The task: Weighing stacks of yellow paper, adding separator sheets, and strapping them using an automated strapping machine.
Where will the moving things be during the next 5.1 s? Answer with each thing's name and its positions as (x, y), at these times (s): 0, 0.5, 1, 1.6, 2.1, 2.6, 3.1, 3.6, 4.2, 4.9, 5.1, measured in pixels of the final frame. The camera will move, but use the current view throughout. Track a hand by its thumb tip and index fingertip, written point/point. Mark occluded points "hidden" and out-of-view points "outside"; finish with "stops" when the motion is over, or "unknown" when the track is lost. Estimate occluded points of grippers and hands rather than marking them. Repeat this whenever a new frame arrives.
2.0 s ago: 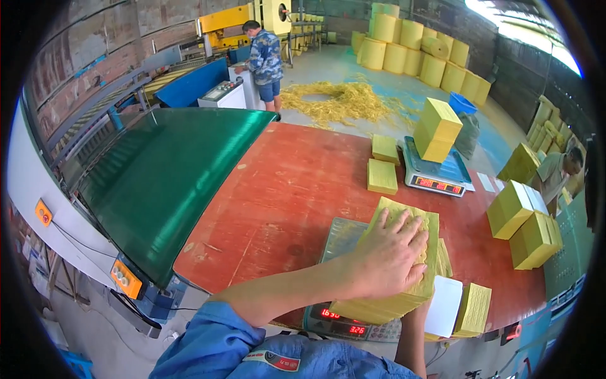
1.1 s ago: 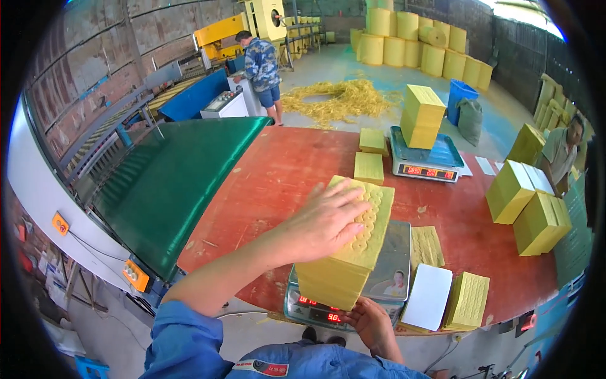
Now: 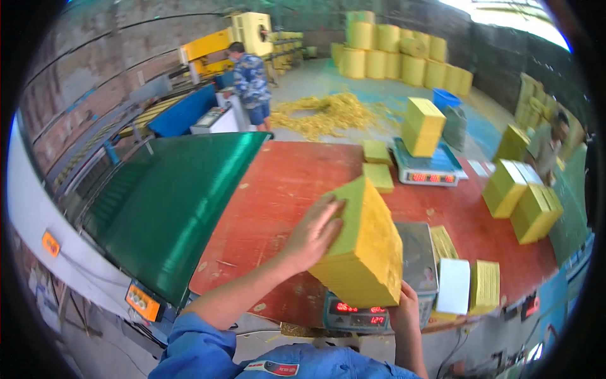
tall stack of yellow paper: (365, 244) (361, 243) (363, 248) (414, 288) (498, 341) (517, 322) (510, 266) (503, 238) (504, 225) (511, 220) (520, 212)
left hand: (337, 224)/(339, 203) (336, 222)/(338, 200) (338, 241)/(338, 213) (389, 313)/(401, 271) (499, 356)/(520, 327) (521, 330)/(532, 306) (516, 273)/(523, 247) (519, 234)/(519, 217) (520, 213)/(514, 200) (525, 231)/(528, 206) (526, 228)/(527, 203)
right hand: (390, 286)/(385, 276) (396, 281)/(392, 267) (407, 281)/(391, 267) (447, 327)/(442, 300) (504, 373)/(504, 351) (519, 353)/(518, 336) (526, 290)/(520, 276) (517, 258)/(506, 252) (514, 243)/(509, 239) (506, 258)/(504, 257) (509, 252)/(506, 251)

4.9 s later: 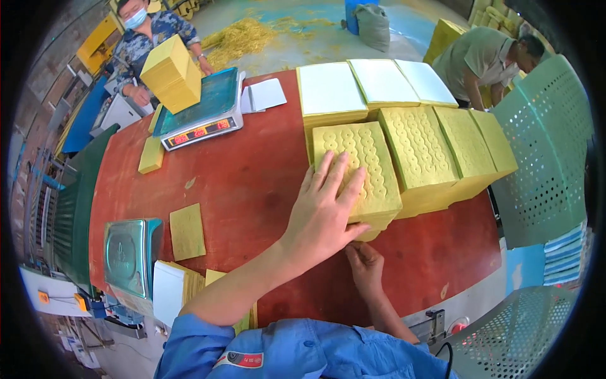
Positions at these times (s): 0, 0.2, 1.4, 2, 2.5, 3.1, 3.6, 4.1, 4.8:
left hand: (360, 227)/(362, 172) (370, 215)/(368, 162) (244, 324)/(233, 303) (216, 367)/(217, 359) (205, 356)/(211, 353) (231, 352)/(225, 338) (185, 350)/(186, 347) (177, 315)/(175, 308) outside
right hand: (348, 250)/(345, 247) (356, 240)/(352, 235) (268, 285)/(259, 286) (192, 334)/(186, 330) (253, 378)/(250, 374) outside (205, 362)/(208, 353) (188, 340)/(195, 329) outside

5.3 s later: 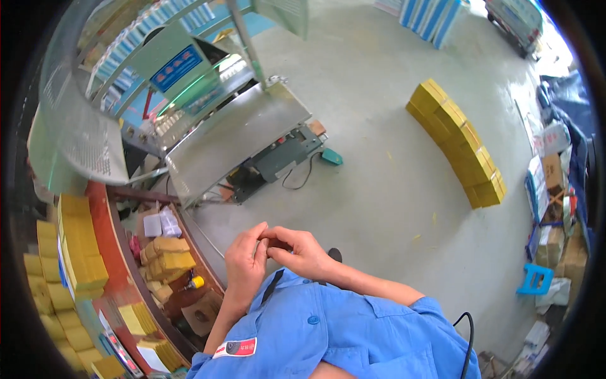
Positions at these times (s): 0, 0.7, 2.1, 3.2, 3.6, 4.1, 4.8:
left hand: (264, 241)/(264, 226) (307, 132)/(308, 123) (308, 120)/(310, 113) (128, 309)/(120, 306) (84, 302)/(80, 297) (77, 278)/(75, 280) (90, 275)/(83, 274)
right hand: (271, 252)/(261, 237) (337, 137)/(331, 134) (313, 140)/(312, 135) (125, 266)/(121, 268) (91, 261)/(89, 264) (96, 256)/(93, 254) (119, 247)/(116, 247)

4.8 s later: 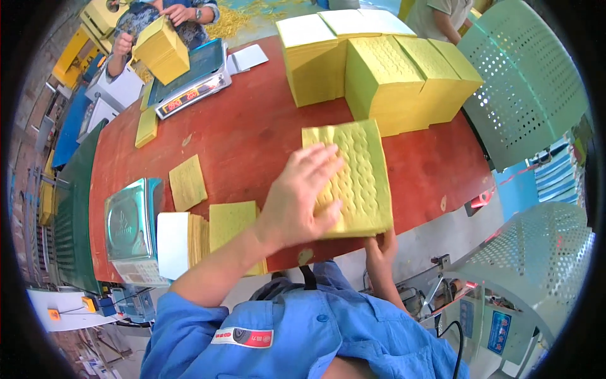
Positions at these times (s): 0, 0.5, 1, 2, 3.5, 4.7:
tall stack of yellow paper: (350, 180) (357, 191) stops
left hand: (333, 197)/(339, 157) (252, 293)/(244, 271) (187, 275)/(180, 260) (169, 257)/(175, 255) (193, 277)/(194, 264) (175, 271)/(172, 270)
right hand: (368, 232)/(370, 221) (309, 306)/(303, 298) (204, 280)/(199, 270) (179, 269)/(177, 258) (213, 281)/(209, 270) (199, 272)/(196, 258)

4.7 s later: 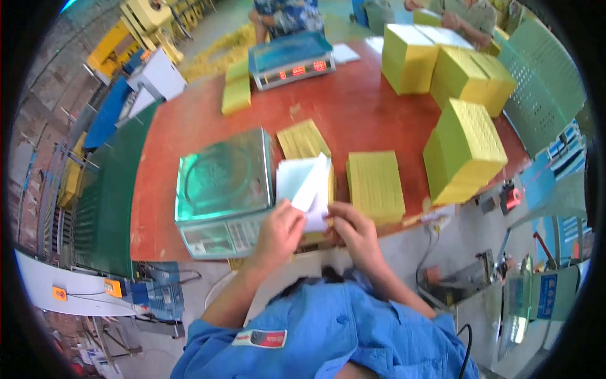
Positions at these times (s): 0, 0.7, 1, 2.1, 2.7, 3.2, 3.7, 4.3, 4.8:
white separator sheet: (307, 185) (300, 195) (299, 193) (261, 198) (445, 121) (452, 134) (448, 134) (469, 134) (473, 127)
white separator sheet: (317, 204) (311, 212) (313, 209) (317, 209) (498, 192) (490, 167) (480, 170) (505, 184) (473, 179)
left hand: (305, 220)/(302, 219) (310, 205)/(307, 206) (307, 203)/(308, 206) (244, 212)/(229, 183) (427, 98)/(432, 78) (451, 116)/(449, 108) (445, 110)/(441, 95) (463, 117)/(457, 125) (469, 130)/(466, 145)
right hand: (337, 220)/(330, 208) (322, 220)/(317, 206) (326, 216)/(320, 205) (333, 205)/(342, 208) (513, 194)/(510, 205) (500, 171)/(496, 171) (490, 173)/(487, 174) (518, 175)/(513, 163) (488, 171)/(484, 167)

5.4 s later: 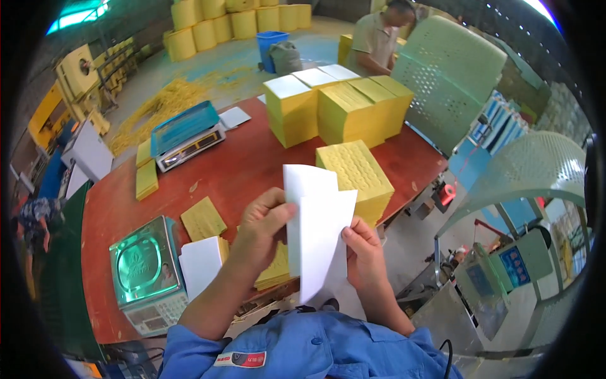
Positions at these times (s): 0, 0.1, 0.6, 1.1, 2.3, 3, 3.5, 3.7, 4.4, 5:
tall stack of yellow paper: (358, 180) (358, 180) (358, 180) (358, 180) (358, 180) (356, 197) (361, 214) (350, 215) (393, 269) (455, 341)
white separator sheet: (305, 189) (313, 180) (340, 176) (341, 175) (351, 171) (355, 194) (356, 203) (347, 201) (349, 238) (434, 326)
white separator sheet: (325, 242) (334, 226) (387, 180) (382, 182) (370, 161) (356, 184) (361, 247) (352, 247) (427, 300) (468, 357)
left hand: (295, 200)/(297, 205) (295, 196)/(298, 197) (325, 167)/(316, 146) (317, 170)/(318, 161) (375, 198)/(364, 171) (367, 205)/(361, 178) (366, 214)/(363, 188) (354, 211)/(353, 186) (368, 231)/(376, 218) (438, 320)/(441, 314)
right hand: (347, 226)/(341, 223) (363, 217)/(359, 216) (408, 179)/(405, 179) (394, 181)/(388, 179) (375, 154)/(363, 149) (358, 178)/(353, 179) (369, 247)/(360, 242) (362, 250)/(353, 244) (416, 292)/(413, 279) (467, 355)/(469, 345)

